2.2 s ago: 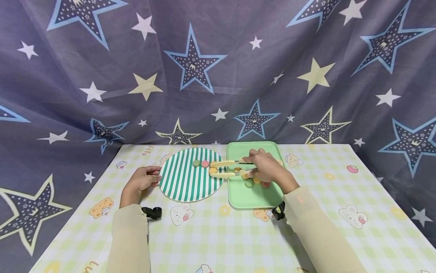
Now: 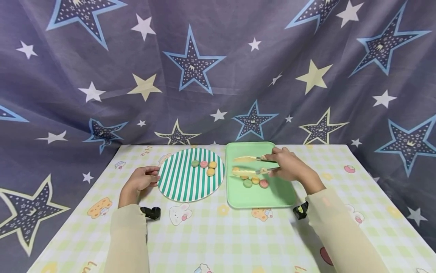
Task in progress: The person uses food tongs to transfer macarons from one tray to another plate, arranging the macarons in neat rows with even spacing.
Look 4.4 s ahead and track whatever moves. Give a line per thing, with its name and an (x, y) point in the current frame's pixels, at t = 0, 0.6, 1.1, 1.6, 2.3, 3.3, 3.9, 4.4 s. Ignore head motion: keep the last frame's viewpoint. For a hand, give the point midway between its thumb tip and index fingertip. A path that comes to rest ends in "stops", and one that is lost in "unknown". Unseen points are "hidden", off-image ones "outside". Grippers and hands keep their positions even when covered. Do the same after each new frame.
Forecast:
yellow-tipped food tongs: (256, 165) (256, 164) (257, 163) (257, 164) (258, 166) (257, 165) (246, 161) (234, 162)
yellow macaron: (236, 170) (236, 170) (235, 165) (235, 166) (236, 164) (235, 163) (224, 159) (212, 162)
right hand: (260, 166) (260, 161) (261, 161) (261, 163) (262, 166) (260, 164) (250, 161) (237, 162)

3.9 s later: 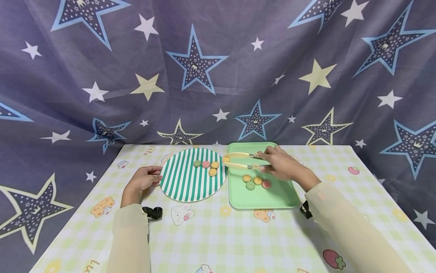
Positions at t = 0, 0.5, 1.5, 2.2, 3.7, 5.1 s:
yellow-tipped food tongs: (248, 161) (236, 162) (225, 168) (225, 167) (283, 178) (295, 188)
yellow macaron: (226, 159) (214, 162) (205, 169) stops
right hand: (252, 161) (240, 162) (229, 167) (231, 166) (291, 179) (302, 188)

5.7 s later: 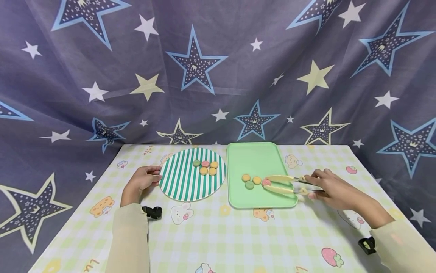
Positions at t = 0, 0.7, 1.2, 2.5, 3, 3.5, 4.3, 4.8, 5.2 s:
yellow-tipped food tongs: (292, 186) (283, 179) (273, 174) (235, 165) (225, 166) (216, 168) (216, 167) (230, 166) (254, 170)
pink macaron: (266, 182) (259, 176) (248, 174) (213, 167) (204, 168) (195, 169) stops
right hand: (299, 185) (290, 178) (278, 174) (240, 165) (229, 165) (221, 166) (220, 165) (237, 165) (258, 170)

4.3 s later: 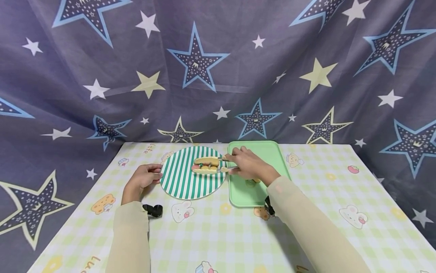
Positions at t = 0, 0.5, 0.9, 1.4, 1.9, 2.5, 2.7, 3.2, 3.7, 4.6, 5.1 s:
yellow-tipped food tongs: (217, 165) (231, 164) (255, 169) (273, 175) (285, 179) (282, 179) (282, 179) (282, 179) (278, 175) (253, 169) (242, 170)
yellow macaron: (257, 180) (257, 180) (257, 180) (257, 180) (257, 180) (257, 180) (257, 178) (256, 177) (254, 173) (229, 167) (219, 170)
right hand: (221, 164) (238, 164) (259, 169) (280, 176) (292, 180) (287, 180) (286, 180) (287, 179) (285, 174) (259, 169) (248, 169)

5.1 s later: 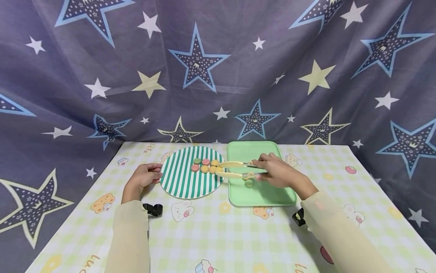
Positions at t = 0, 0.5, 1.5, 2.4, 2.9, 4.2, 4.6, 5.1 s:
yellow-tipped food tongs: (242, 170) (235, 173) (242, 173) (267, 179) (278, 183) (277, 185) (275, 184) (269, 179)
yellow macaron: (219, 170) (214, 175) stops
right hand: (248, 169) (241, 173) (246, 173) (272, 179) (284, 184) (284, 186) (282, 184) (275, 180)

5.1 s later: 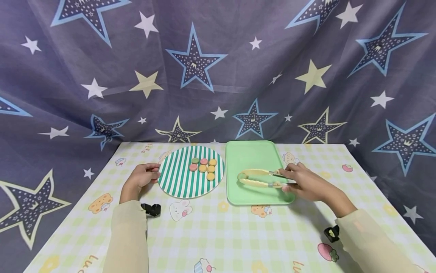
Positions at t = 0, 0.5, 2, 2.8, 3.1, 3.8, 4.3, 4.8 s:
yellow-tipped food tongs: (266, 178) (254, 175) (221, 174) (221, 176) (225, 174) (247, 173) (262, 176) (268, 177)
green macaron: (242, 176) (230, 173) (200, 175) stops
right hand: (272, 178) (260, 175) (229, 173) (228, 174) (231, 174) (252, 174) (266, 176) (273, 178)

